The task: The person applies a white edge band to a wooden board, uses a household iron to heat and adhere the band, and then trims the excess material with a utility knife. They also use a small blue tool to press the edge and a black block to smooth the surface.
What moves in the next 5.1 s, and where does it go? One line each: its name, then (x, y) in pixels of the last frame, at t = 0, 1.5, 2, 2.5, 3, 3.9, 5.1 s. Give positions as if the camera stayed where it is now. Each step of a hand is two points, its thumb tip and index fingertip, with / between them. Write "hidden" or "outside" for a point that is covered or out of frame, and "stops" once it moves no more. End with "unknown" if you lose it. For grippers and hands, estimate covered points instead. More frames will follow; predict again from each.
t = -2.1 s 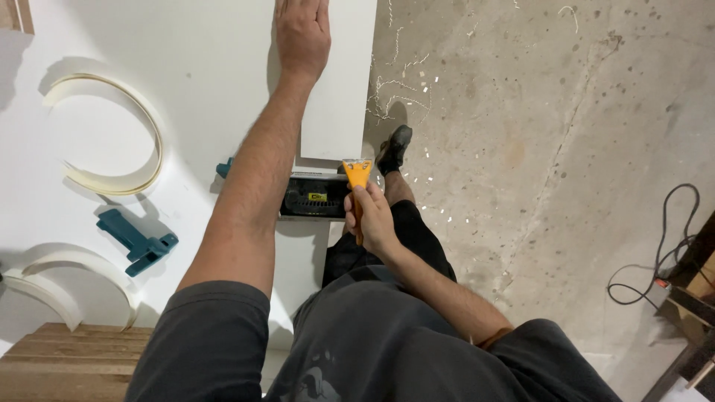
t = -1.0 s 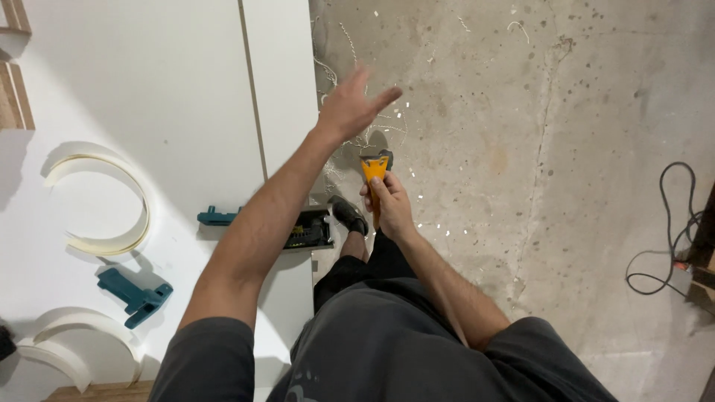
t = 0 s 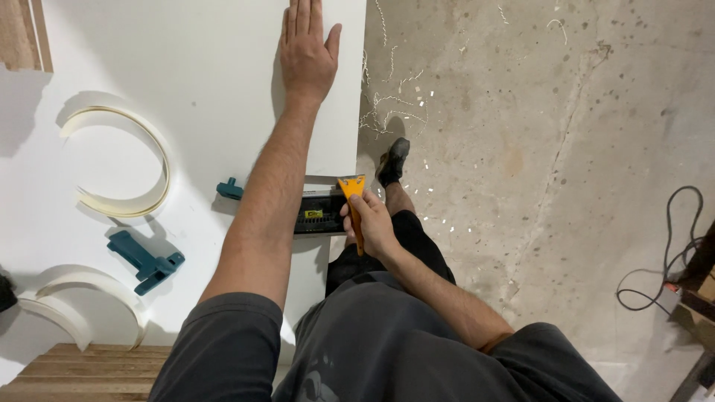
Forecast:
yellow scraper knife: (353, 198) outside outside (469, 66) (412, 118) (322, 219) (286, 267)
black sanding block: (316, 212) (316, 212) (316, 212) (316, 212) (316, 212) (316, 212) (365, 164)
left hand: (338, 24)/outside (328, 29)/outside (327, 22)/outside (482, 25)/(477, 31) (338, 16)/outside (332, 29)/(321, 1) (319, 25)/outside
right hand: (353, 195)/(350, 202) outside outside (469, 68)/(460, 59) (410, 128)/(401, 105) (336, 222)/(316, 217) (379, 153)/(377, 156)

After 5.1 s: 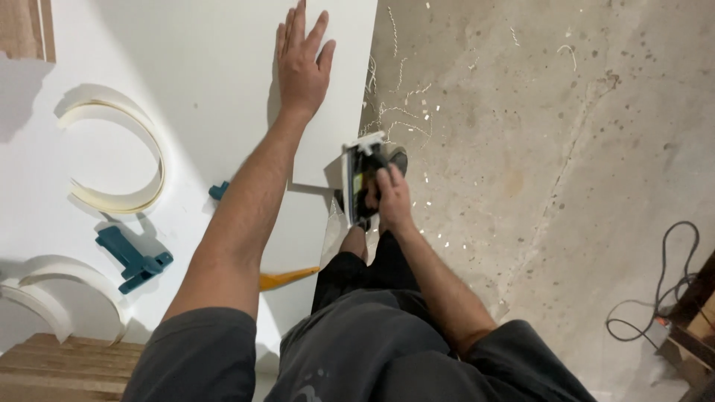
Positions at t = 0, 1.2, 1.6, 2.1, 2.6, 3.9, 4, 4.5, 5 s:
black sanding block: (363, 181) (354, 174) (357, 168) (365, 102) (369, 26) (361, 138) (374, 44) outside (365, 65)
left hand: (329, 40)/(325, 13) (308, 38)/(320, 14) (307, 38)/(318, 14) (312, 41)/(322, 17) (311, 42)/(320, 17) (307, 44)/(310, 14) (310, 47)/(310, 15) (305, 43)/(304, 12) (304, 41)/(308, 9)
right hand: (378, 171)/(376, 174) (362, 161)/(367, 157) (372, 147)/(376, 156) (386, 78)/(385, 86) (378, 24)/(383, 29) (383, 111)/(382, 117) (400, 44)/(398, 48) (381, 44)/(378, 68) (367, 71)/(368, 77)

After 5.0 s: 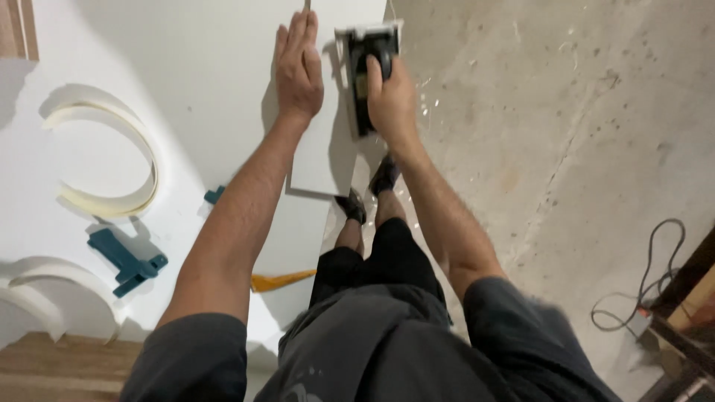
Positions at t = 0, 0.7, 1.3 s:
black sanding block: (370, 76) (373, 70) (378, 12)
right hand: (371, 80)/(371, 85) (395, 59)/(391, 77) (384, 21)/(381, 37)

